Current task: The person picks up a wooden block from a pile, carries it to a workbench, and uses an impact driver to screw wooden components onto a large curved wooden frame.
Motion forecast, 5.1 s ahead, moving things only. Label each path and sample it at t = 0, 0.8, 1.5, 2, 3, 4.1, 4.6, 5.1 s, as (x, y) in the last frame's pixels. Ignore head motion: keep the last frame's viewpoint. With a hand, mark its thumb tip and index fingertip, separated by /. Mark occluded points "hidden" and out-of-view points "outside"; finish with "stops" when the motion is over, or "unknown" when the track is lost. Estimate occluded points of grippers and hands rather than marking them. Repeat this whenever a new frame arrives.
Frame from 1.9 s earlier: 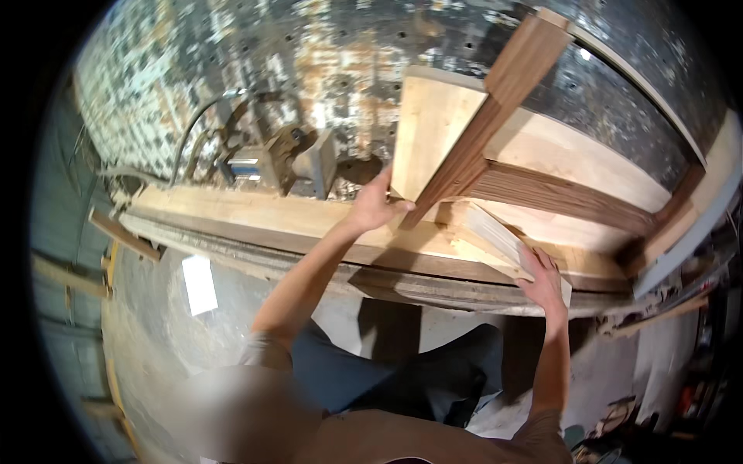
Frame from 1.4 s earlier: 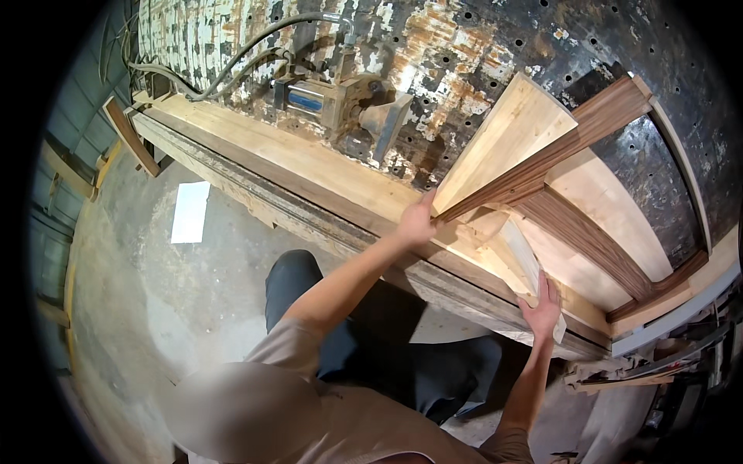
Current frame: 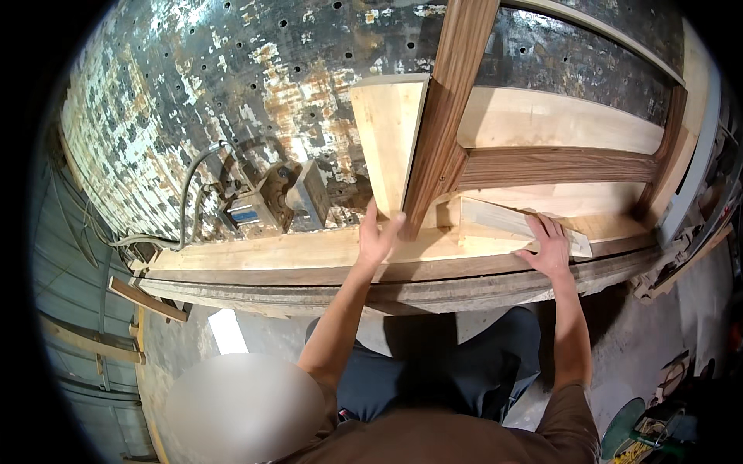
wide pale wooden wedge: (389, 137) (403, 141) (404, 140) (402, 143) (405, 146) (371, 164) stops
left hand: (401, 216)/(389, 194) (415, 209)/(383, 180) (423, 210)/(384, 177) (417, 230)/(386, 193) (419, 238)/(387, 200) (288, 407)/(293, 394) (417, 343)/(421, 341) (561, 330)/(559, 332)
right hand: (523, 252)/(531, 216) (524, 251)/(533, 217) (526, 249)/(535, 216) (525, 248)/(533, 215) (526, 247)/(534, 215) (507, 436)/(512, 433) outside outside

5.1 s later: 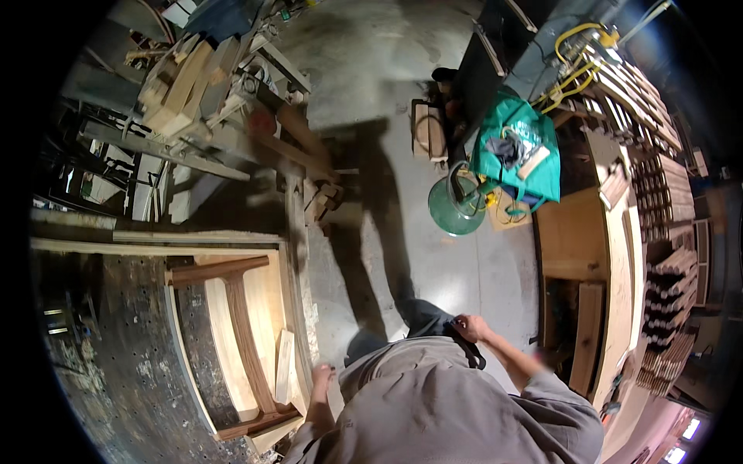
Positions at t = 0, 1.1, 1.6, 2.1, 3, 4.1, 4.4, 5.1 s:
left hand: (331, 364)/(332, 364) (362, 79)/(362, 78) (328, 58)/(330, 60) outside (469, 1)/(468, 3) (554, 36)/(552, 37) (589, 56)/(590, 59) (602, 75)/(601, 76)
right hand: (455, 326)/(455, 319) (437, 136)/(436, 143) (415, 82)/(416, 88) (418, 66)/(417, 69) (503, 39)/(503, 44) (583, 75)/(582, 76) (597, 90)/(596, 93) (624, 125)/(623, 127)

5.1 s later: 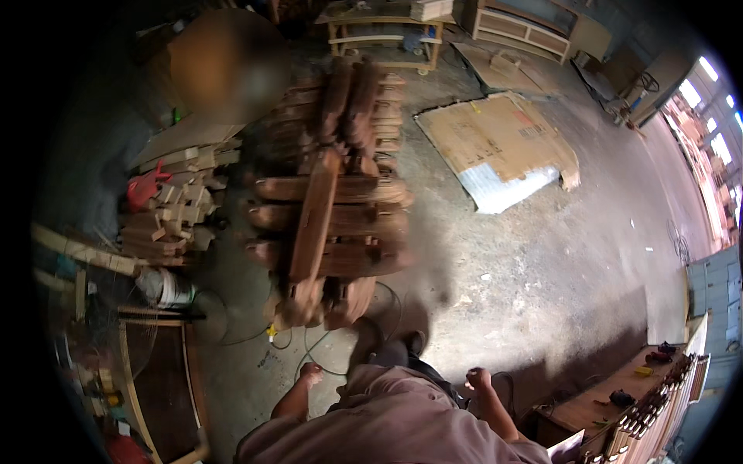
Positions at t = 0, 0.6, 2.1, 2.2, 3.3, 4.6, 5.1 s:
left hand: (323, 370)/(324, 370) (381, 246)/(381, 243) (369, 114)/(365, 117) (369, 114)/(365, 118) (340, 87)/(339, 89) (237, 77)/(236, 79) (236, 61)/(236, 62)
right hand: (467, 376)/(468, 375) (497, 255)/(498, 253) (453, 79)/(452, 79) (441, 69)/(441, 71) (372, 17)/(369, 18) (299, 42)/(299, 42) (298, 42)/(300, 43)

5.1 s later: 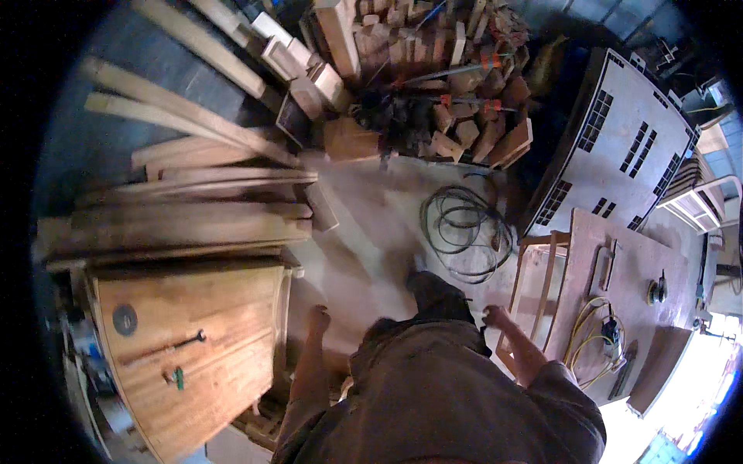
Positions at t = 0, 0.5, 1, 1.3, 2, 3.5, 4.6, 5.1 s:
thick brown wooden block: (308, 97) (308, 97) (308, 97) (307, 99) (304, 105) (295, 83) (437, 276) (412, 318)
left hand: (319, 316)/(319, 310) (293, 122)/(288, 109) (295, 101)/(306, 86) (297, 105)/(302, 94) (299, 101)/(287, 104) (258, 80)/(259, 73) (332, 173)/(338, 169) (346, 139)/(346, 138)
right hand: (481, 319)/(482, 312) (468, 274)/(469, 274) (390, 263)/(394, 266) (374, 234)/(380, 236) (397, 262)/(400, 264) (361, 116)/(366, 123) (422, 284)/(441, 292) (400, 314)/(405, 330)

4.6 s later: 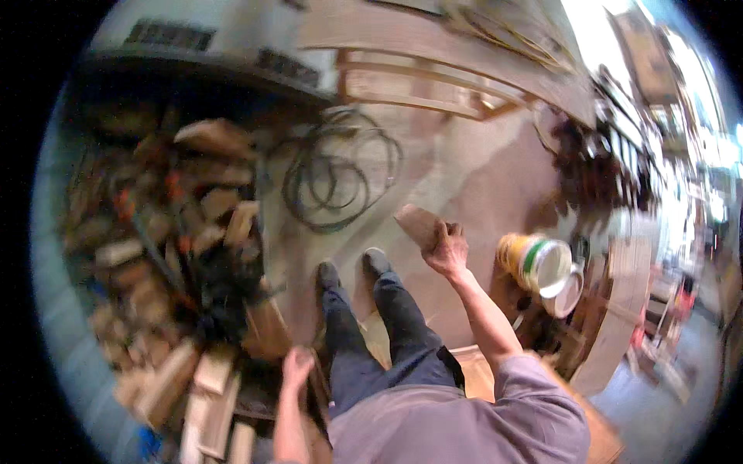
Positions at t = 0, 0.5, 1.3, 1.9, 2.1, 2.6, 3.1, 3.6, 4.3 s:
thick brown wooden block: (419, 226) (459, 230) (612, 222) (635, 148) (641, 112) (618, 22) (627, 3) outside (630, 5)
left hand: (312, 360)/(304, 352) (269, 354)/(268, 352) (575, 214)/(557, 218) (635, 149)/(632, 147) (642, 117)/(636, 108) (607, 23)/(598, 14) outside outside (624, 0)/outside
right hand: (431, 246)/(440, 222) (454, 246)/(472, 237) (622, 263)/(626, 262) (653, 209)/(638, 201) (664, 170)/(648, 164) (651, 73)/(645, 71) (651, 42)/(645, 43) (634, 15)/(632, 15) (645, 32)/(644, 34)

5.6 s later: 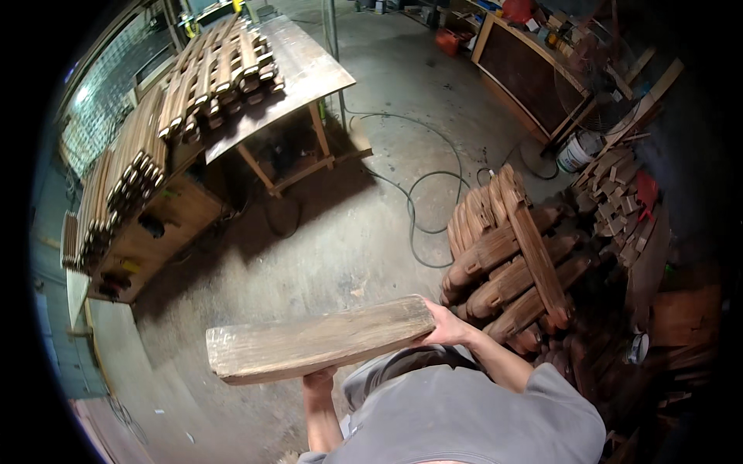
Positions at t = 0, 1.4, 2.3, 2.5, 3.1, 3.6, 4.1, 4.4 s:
thick brown wooden block: (319, 340) (389, 24) outside outside outside outside (216, 19) (195, 19)
left hand: (329, 365)/(312, 341) (400, 20)/(391, 21) outside outside outside outside (226, 13)/(219, 18) (199, 23)/(194, 30)
right hand: (415, 344)/(407, 302) (435, 32)/(432, 28) outside outside outside outside (224, 1)/(216, 2) (198, 13)/(188, 12)

